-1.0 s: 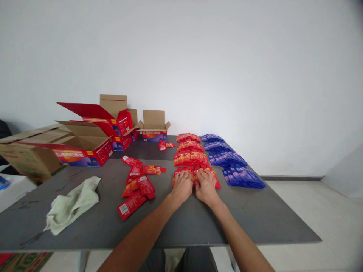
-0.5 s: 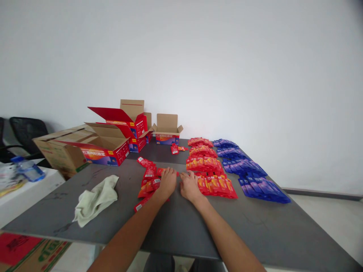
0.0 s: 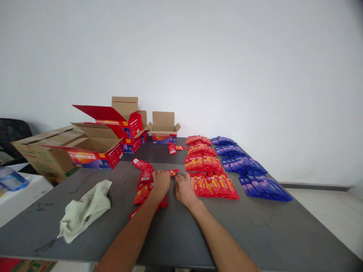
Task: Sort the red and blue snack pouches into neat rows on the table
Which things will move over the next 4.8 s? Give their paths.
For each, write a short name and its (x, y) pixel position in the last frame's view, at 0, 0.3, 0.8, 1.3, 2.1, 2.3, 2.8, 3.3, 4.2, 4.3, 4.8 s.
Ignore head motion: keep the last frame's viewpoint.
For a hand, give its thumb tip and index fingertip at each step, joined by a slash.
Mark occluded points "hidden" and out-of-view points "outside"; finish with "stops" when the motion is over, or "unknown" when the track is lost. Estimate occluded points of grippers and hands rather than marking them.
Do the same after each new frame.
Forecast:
red snack pouch: (170, 173) (177, 170) (180, 168) (181, 168) (183, 177) (185, 181) (187, 178) (206, 181) (209, 185) stops
left hand: (167, 175)/(168, 176) (169, 170)/(170, 173) (178, 174)/(178, 173) (181, 179)/(178, 173) (184, 176)/(187, 173) (187, 179)/(189, 178) (186, 183)/(184, 178) (206, 188)/(207, 184) (209, 197)/(207, 185) (207, 196)/(206, 185) (177, 196)/(180, 188)
right hand: (178, 186)/(174, 178) (178, 181)/(176, 177) (182, 174)/(181, 178) (184, 174)/(184, 177) (188, 170)/(187, 169) (189, 170)/(188, 171) (192, 176)/(195, 168) (210, 191)/(210, 180) (214, 195)/(213, 184) (213, 194)/(212, 184) (187, 192)/(184, 186)

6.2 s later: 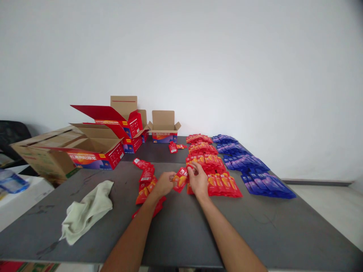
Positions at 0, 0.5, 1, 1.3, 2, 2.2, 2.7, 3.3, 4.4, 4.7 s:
red snack pouch: (181, 179) (183, 174) (197, 178) (202, 179) (203, 182) (201, 184) (204, 183) stops
red snack pouch: (147, 177) (147, 177) (147, 177) (147, 177) (147, 177) (147, 177) (147, 177) (164, 177) (171, 172) (169, 173)
left hand: (177, 184)/(182, 178) (183, 180)/(179, 174) (197, 184)/(199, 178) (204, 190)/(205, 183) (202, 197)/(204, 185) (197, 196)/(201, 184) (165, 190)/(165, 183) (167, 184)/(170, 181) (166, 178)/(169, 176) (167, 172)/(161, 164)
right hand: (190, 168)/(191, 163) (187, 171)/(189, 169) (201, 188)/(201, 178) (210, 190)/(208, 182) (208, 194)/(206, 184) (206, 194)/(203, 184) (179, 190)/(177, 183) (175, 191)/(171, 185) (175, 176)/(179, 170) (172, 181)/(174, 176)

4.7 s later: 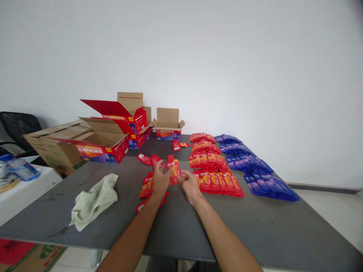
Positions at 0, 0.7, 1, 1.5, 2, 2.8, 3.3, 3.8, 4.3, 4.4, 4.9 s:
red snack pouch: (173, 169) (185, 172) (198, 175) (201, 182) (200, 181) (201, 181) (201, 181) (201, 181) hidden hidden hidden
red snack pouch: (145, 204) (145, 204) (145, 204) (145, 204) (145, 204) (163, 188) (172, 180) (173, 183) (174, 184) (175, 184) (177, 188)
left hand: (171, 168)/(165, 161) (186, 179)/(183, 169) (199, 184)/(202, 176) (201, 191)/(202, 178) (195, 192)/(198, 178) (171, 194)/(170, 186) (178, 172)/(175, 165) (175, 169)/(178, 168) (176, 168)/(175, 172) (176, 168)/(176, 173) (180, 171)/(177, 177)
right hand: (176, 177)/(178, 173) (191, 173)/(192, 170) (204, 185)/(201, 178) (207, 192)/(203, 182) (204, 191)/(200, 181) (181, 192)/(177, 186) (179, 178)/(178, 168) (179, 174)/(179, 167) (180, 173)/(179, 173) (180, 172)/(179, 174) (181, 172)/(180, 177)

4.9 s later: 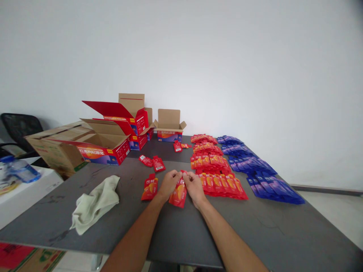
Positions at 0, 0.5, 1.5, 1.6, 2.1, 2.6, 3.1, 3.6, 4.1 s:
red snack pouch: (179, 190) (180, 187) (176, 181) (176, 180) (193, 179) (216, 179) (223, 181) (224, 182) (229, 184)
left hand: (182, 173)/(179, 179) (179, 170)/(176, 178) (172, 167)/(170, 177) (172, 167)/(170, 177) (194, 185)/(189, 176) (222, 195)/(223, 182) (232, 192)/(230, 185) (233, 194)/(228, 183) (202, 189)/(200, 179)
right hand: (184, 174)/(183, 179) (186, 173)/(185, 180) (182, 178)/(181, 186) (182, 180)/(182, 187) (202, 180)/(201, 180) (227, 196)/(225, 182) (240, 200)/(234, 184) (236, 196)/(233, 183) (212, 191)/(209, 178)

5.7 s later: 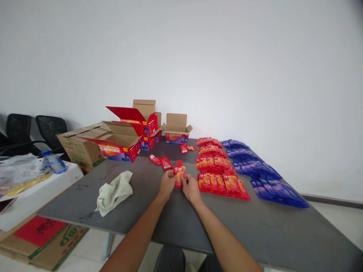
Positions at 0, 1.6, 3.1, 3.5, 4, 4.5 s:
red snack pouch: (179, 175) (221, 182) stops
red snack pouch: (166, 162) (166, 162) (166, 162) (166, 161) (178, 167) (182, 168)
left hand: (176, 177)/(175, 171) (222, 189)/(222, 180) (192, 179)/(191, 173) (174, 171)/(172, 165) (176, 172)/(176, 169) (178, 169)/(178, 169)
right hand: (183, 178)/(181, 178) (229, 190)/(227, 181) (202, 179)/(199, 173) (185, 176)/(182, 171) (186, 177)/(183, 173) (185, 173)/(184, 174)

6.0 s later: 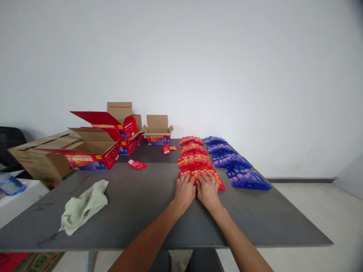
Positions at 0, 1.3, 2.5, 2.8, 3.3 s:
red snack pouch: (136, 165) (144, 166) (169, 167) (171, 164) (170, 167)
left hand: (195, 185)/(195, 179) (147, 174)/(151, 169) (166, 163)/(166, 167) (169, 169)/(170, 170) (169, 173)/(169, 171)
right hand: (199, 182)/(198, 178) (158, 177)/(155, 173) (169, 172)/(171, 176) (171, 169)/(171, 174) (172, 169)/(172, 174)

